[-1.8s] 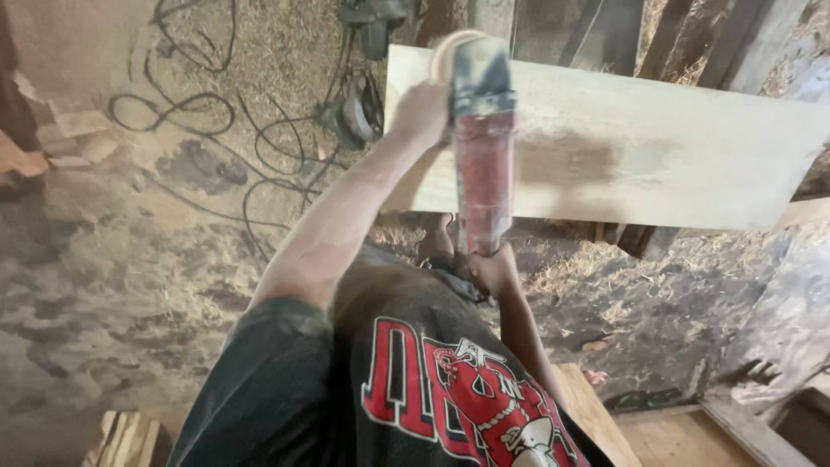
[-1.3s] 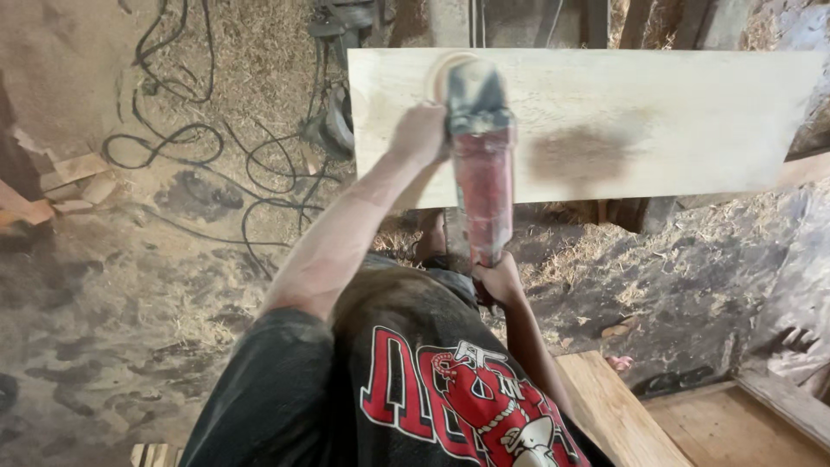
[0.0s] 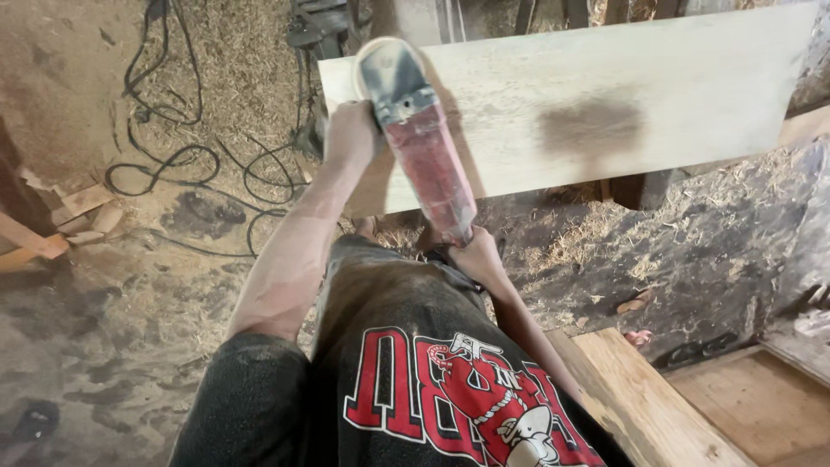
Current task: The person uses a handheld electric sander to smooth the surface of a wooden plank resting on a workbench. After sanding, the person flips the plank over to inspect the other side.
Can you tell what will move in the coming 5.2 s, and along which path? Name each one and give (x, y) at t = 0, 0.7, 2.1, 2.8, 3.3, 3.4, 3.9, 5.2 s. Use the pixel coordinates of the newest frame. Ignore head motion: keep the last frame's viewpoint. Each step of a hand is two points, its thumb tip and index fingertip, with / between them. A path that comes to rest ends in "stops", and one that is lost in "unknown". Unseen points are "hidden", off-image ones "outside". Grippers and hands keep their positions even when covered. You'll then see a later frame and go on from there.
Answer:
red electric disc sander: (420, 145) (470, 137) (494, 135) (421, 153) (464, 153) (491, 154) (492, 162) (495, 178)
left hand: (375, 116)/(376, 123) (424, 101)/(421, 106) (453, 90)/(452, 97) (379, 129)/(378, 131) (426, 121)/(424, 132) (454, 113)/(453, 123) (455, 128)/(449, 135) (454, 150)/(449, 155)
right hand: (453, 249)/(456, 241) (468, 244)/(467, 244) (488, 242)/(486, 244) (455, 254)/(458, 246) (469, 255)/(473, 253) (480, 253)/(482, 258) (483, 261)/(483, 265) (487, 265)/(492, 273)

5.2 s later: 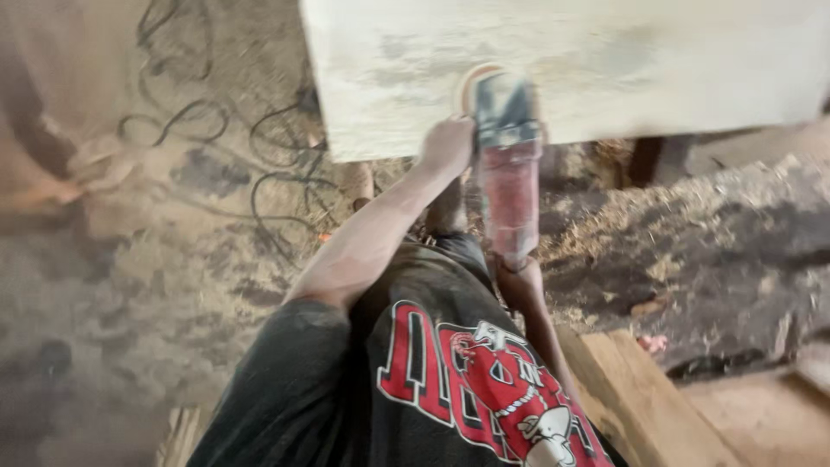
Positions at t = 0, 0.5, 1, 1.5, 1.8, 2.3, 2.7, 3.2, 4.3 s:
red electric disc sander: (508, 170) (439, 154) (418, 174) (486, 183) (451, 176) (426, 183) (483, 164) (452, 180) (509, 195)
left hand: (466, 137)/(462, 141) (393, 126)/(394, 130) (376, 158)/(375, 160) (447, 152)/(446, 154) (411, 158)/(411, 160) (384, 169)/(381, 169) (438, 134)/(437, 143) (403, 156)/(406, 159) (473, 163)/(468, 164)
right hand: (492, 260)/(497, 270) (455, 251)/(461, 248) (446, 266)/(453, 261) (492, 270)/(497, 267) (485, 260)/(490, 256) (474, 264)/(482, 257) (484, 255)/(490, 263) (476, 267)/(486, 265) (505, 283)/(505, 287)

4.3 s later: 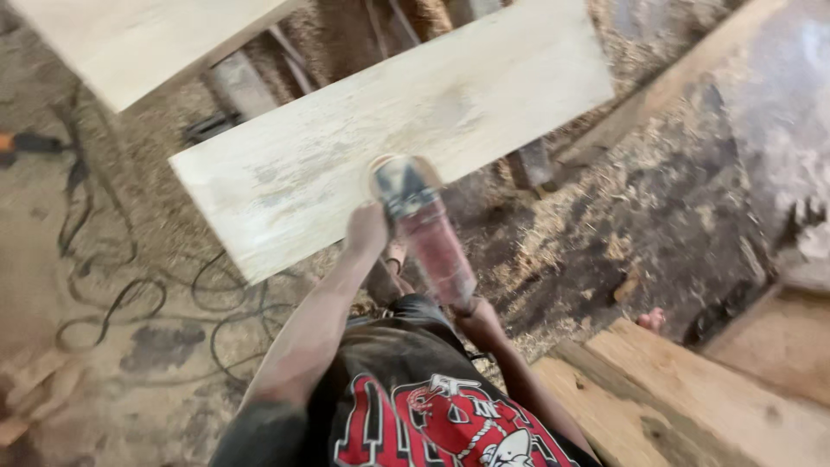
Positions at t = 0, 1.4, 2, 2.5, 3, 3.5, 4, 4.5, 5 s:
red electric disc sander: (428, 236) (377, 270) (432, 218) (383, 217) (352, 234) (342, 241) (361, 234) (436, 205) (352, 213)
left hand: (387, 218)/(383, 220) (338, 273)/(335, 275) (381, 198)/(384, 197) (334, 201)/(336, 207) (296, 234)/(296, 235) (295, 238)/(296, 238) (320, 227)/(318, 231) (393, 178)/(394, 186) (304, 203)/(308, 207)
right hand: (454, 315)/(456, 319) (429, 339)/(436, 329) (448, 306)/(453, 314) (425, 304)/(430, 301) (413, 308)/(422, 301) (406, 313)/(413, 305) (416, 317)/(422, 309) (449, 301)/(452, 310) (400, 299)/(407, 296)

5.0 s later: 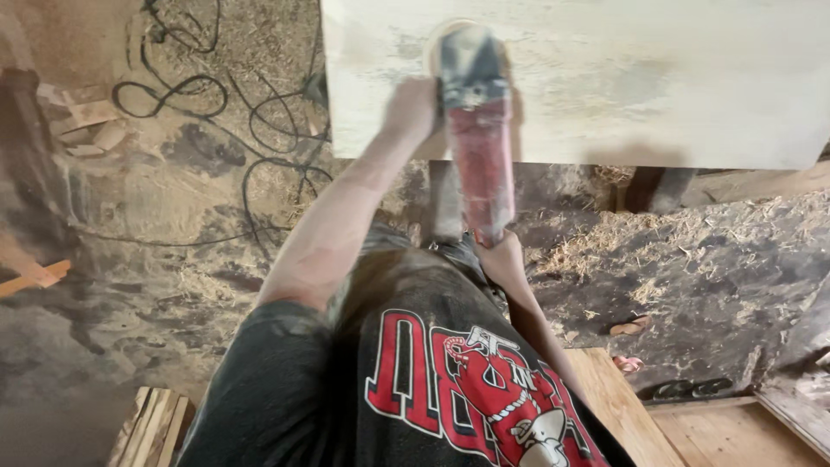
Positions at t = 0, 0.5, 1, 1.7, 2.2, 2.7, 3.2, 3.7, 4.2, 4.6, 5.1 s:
red electric disc sander: (479, 135) (419, 139) (539, 177) (503, 192) (585, 169) (539, 145) (463, 159) (493, 193) (550, 180) (452, 189) (510, 193)
left hand: (440, 100)/(439, 106) (387, 114)/(380, 108) (512, 134)/(510, 141) (478, 164)/(474, 167) (556, 120)/(554, 124) (506, 107)/(502, 113) (413, 138)/(415, 140) (457, 166)/(455, 177) (519, 148)/(514, 157) (425, 180)/(417, 170) (479, 164)/(474, 161)
right hand: (478, 243)/(484, 243) (453, 247)/(462, 237) (506, 272)/(505, 282) (505, 295)/(500, 284) (543, 269)/(546, 279) (516, 259)/(515, 256) (487, 257)/(496, 249) (502, 286)/(511, 285) (522, 271)/(525, 287) (494, 273)/(502, 272) (506, 288)/(510, 285)

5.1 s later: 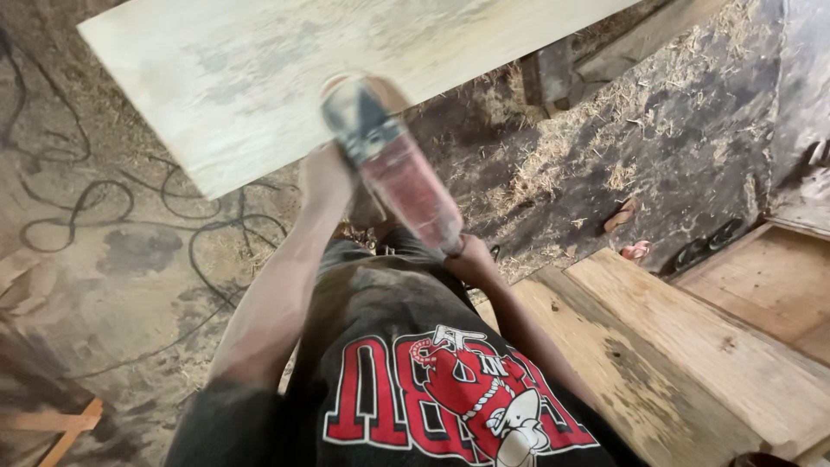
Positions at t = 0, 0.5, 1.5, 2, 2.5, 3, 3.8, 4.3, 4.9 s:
red electric disc sander: (397, 171) (471, 116) (291, 174) (408, 111) (504, 85) (466, 83) (437, 51) (376, 97) (382, 171)
left hand: (349, 162)/(344, 162) (420, 76)/(423, 81) (239, 179)/(232, 176) (355, 85)/(356, 80) (465, 33)/(463, 34) (424, 25)/(425, 24) (384, 18)/(389, 22) (322, 131)/(325, 127) (342, 207)/(347, 202)
right hand: (444, 259)/(449, 253) (466, 228)/(468, 233) (376, 247)/(383, 232) (443, 219)/(448, 216) (492, 207)/(488, 206) (458, 195)/(444, 179) (466, 183)/(448, 169) (476, 158)/(461, 150) (499, 179)/(484, 177)

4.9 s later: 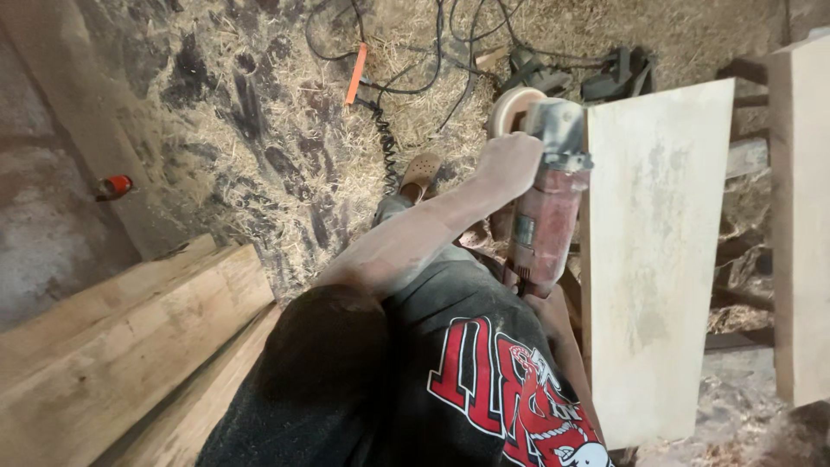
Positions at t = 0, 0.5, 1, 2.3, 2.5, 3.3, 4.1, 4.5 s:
red electric disc sander: (549, 198) (529, 237) (509, 162) (626, 246) (624, 243) (622, 235) (642, 262) (639, 247)
left hand: (525, 157)/(524, 161) (495, 206)/(496, 203) (476, 118)/(478, 117) (657, 210)/(660, 203) (656, 207)/(657, 198) (653, 200)/(652, 191) (677, 249)/(664, 246) (655, 222)/(650, 220)
right hand: (523, 300)/(517, 284) (533, 339)/(525, 324) (493, 269)/(489, 264) (501, 277)/(507, 261) (500, 273)/(504, 262) (501, 270)/(514, 257) (494, 269)/(502, 256) (504, 268)/(507, 254)

